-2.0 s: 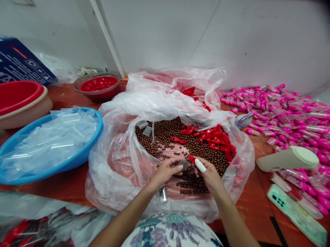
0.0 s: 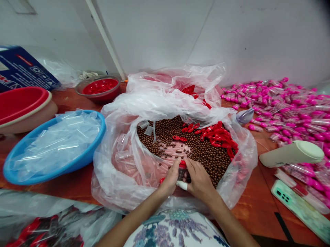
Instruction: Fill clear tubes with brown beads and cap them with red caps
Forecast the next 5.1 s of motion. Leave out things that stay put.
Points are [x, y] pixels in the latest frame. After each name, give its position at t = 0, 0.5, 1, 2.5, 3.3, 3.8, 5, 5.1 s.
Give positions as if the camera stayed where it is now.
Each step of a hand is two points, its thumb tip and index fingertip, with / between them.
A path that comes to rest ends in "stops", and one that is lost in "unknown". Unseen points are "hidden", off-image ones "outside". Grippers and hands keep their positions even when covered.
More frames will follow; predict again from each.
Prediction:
clear plastic tube: [182, 174] [182, 177] [176, 179] [164, 187] stops
red cap: [183, 164] [183, 166] [178, 169] [164, 177] stops
clear plastic tube: [149, 130] [149, 130] [149, 130] [165, 133] [190, 147] [198, 154] [190, 172] [188, 171]
red cap: hidden hidden hidden [205, 163] [209, 164] [210, 159] [191, 164] [191, 162]
left hand: [180, 158]/[186, 170] [180, 160]/[185, 174] [177, 160]/[181, 168] [165, 132]/[165, 129] [189, 146]/[189, 142] [196, 153]/[192, 150] [191, 157]/[192, 160] [189, 156]/[191, 159]
right hand: [182, 179]/[184, 159] [183, 182]/[184, 161] [176, 184]/[178, 165] [204, 167]/[204, 158] [210, 166]/[211, 156] [211, 162]/[211, 152] [190, 176]/[191, 159] [191, 177]/[194, 158]

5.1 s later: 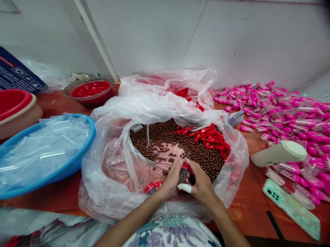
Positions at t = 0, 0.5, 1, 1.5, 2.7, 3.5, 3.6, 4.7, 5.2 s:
clear plastic tube: [183, 175] [182, 176] [178, 183] [160, 194] [160, 194] [160, 194] [160, 194] hidden hidden
red cap: [186, 166] [185, 167] [180, 174] [158, 185] [158, 185] [158, 185] [158, 185] hidden hidden
clear plastic tube: [137, 128] [137, 128] [137, 128] [136, 127] [186, 152] [189, 157] [188, 158] [186, 170] [181, 174]
red cap: hidden hidden hidden hidden [210, 163] [202, 159] [203, 160] [188, 161] [184, 165]
left hand: [183, 160]/[185, 163] [177, 159]/[190, 168] [176, 165]/[182, 164] [139, 130]/[142, 127] [186, 148]/[184, 146] [187, 160]/[189, 155] [187, 162]/[189, 157] [183, 161]/[186, 166] [180, 158]/[187, 173]
right hand: [185, 181]/[188, 162] [183, 185]/[186, 162] [177, 185]/[178, 167] [165, 185]/[157, 172] [207, 167]/[209, 159] [203, 165]/[204, 155] [202, 165]/[203, 154] [187, 174]/[188, 158] [187, 177]/[189, 159]

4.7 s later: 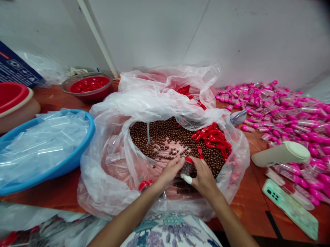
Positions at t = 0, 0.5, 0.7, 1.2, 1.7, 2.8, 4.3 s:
clear plastic tube: [187, 168] [181, 173] [179, 170] [182, 175] [180, 178] [159, 203] [159, 203]
red cap: [189, 160] [184, 163] [182, 161] [184, 166] [182, 170] [161, 191] [161, 191]
red cap: hidden hidden hidden hidden hidden [198, 150] [205, 155]
left hand: [184, 160]/[187, 165] [180, 157]/[188, 172] [177, 155]/[184, 170] [177, 156]/[190, 174] [181, 161]/[188, 173] unknown
right hand: [188, 173]/[189, 157] [187, 176]/[190, 157] [196, 167]/[195, 164] [180, 183]/[185, 158] [179, 183]/[180, 165] [196, 165]/[191, 155] [210, 166]/[207, 157]

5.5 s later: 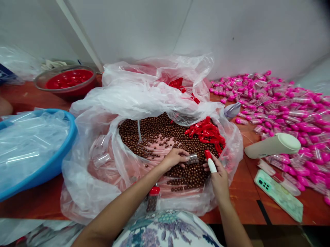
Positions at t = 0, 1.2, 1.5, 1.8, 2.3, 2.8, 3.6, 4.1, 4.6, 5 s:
clear tube with brown beads and red cap: [134, 192] [134, 192] [134, 192] [134, 192] [134, 192] [134, 192] [134, 192] [134, 192] [134, 192] [133, 202]
clear plastic tube: [192, 159] [183, 156] [184, 159] [183, 162] [183, 164] [178, 172] [176, 174] [169, 182] [159, 195] [152, 201]
red cap: [208, 154] [197, 149] [191, 151] [187, 155] [186, 156] [179, 164] [178, 163] [171, 173] [155, 183] [152, 202]
left hand: [192, 159]/[190, 157] [182, 163]/[183, 153] [182, 165]/[184, 156] [185, 168]/[187, 159] [185, 164]/[188, 160] [179, 156]/[186, 154] [174, 154]/[185, 167] unknown
right hand: [210, 162]/[210, 153] [199, 156]/[199, 145] [196, 158]/[193, 148] [196, 166]/[188, 154] [184, 172]/[187, 152] [178, 178]/[179, 159] [173, 181]/[178, 157] [169, 188]/[172, 167] [159, 203]/[160, 174] [153, 213]/[152, 184]

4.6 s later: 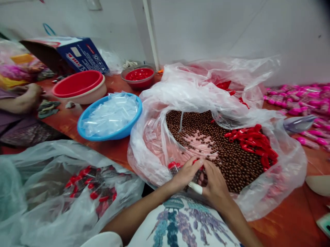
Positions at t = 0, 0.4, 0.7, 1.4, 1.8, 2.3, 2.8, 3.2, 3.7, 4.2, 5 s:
clear tube with brown beads and red cap: [173, 168] [171, 172] [178, 174] hidden hidden hidden hidden hidden hidden hidden hidden
clear plastic tube: [197, 174] [187, 178] [187, 180] hidden hidden hidden hidden hidden hidden hidden hidden
red cap: [196, 163] [189, 177] [191, 182] hidden hidden hidden hidden hidden hidden hidden hidden
clear plastic tube: hidden hidden hidden hidden hidden hidden hidden hidden [151, 136] [160, 132] [173, 125]
left hand: [202, 159]/[207, 159] [177, 176]/[176, 163] [185, 188]/[188, 168] [31, 199]/[30, 193] [149, 140]/[153, 136] [203, 109]/[209, 101] [194, 107]/[201, 105] [151, 121]/[155, 117] [152, 129]/[155, 122] [154, 126]/[155, 125] unknown
right hand: [195, 181]/[201, 158] [186, 188]/[188, 165] [185, 190]/[185, 163] [95, 207]/[81, 185] [168, 171]/[161, 163] [229, 143]/[225, 134] [221, 140]/[215, 131] [202, 137]/[196, 129] [161, 148]/[151, 143] [153, 143]/[150, 140] [180, 139]/[177, 128]

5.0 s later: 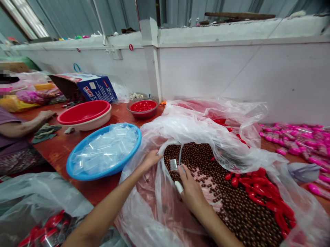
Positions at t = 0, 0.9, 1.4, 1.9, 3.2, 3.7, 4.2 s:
blue basin of clear tubes: [105, 151] [105, 151] [105, 151] [105, 151] [98, 155] [88, 158] [119, 158]
right hand: [180, 184]/[177, 168] [217, 144]/[208, 132] [210, 140]/[208, 134] unknown

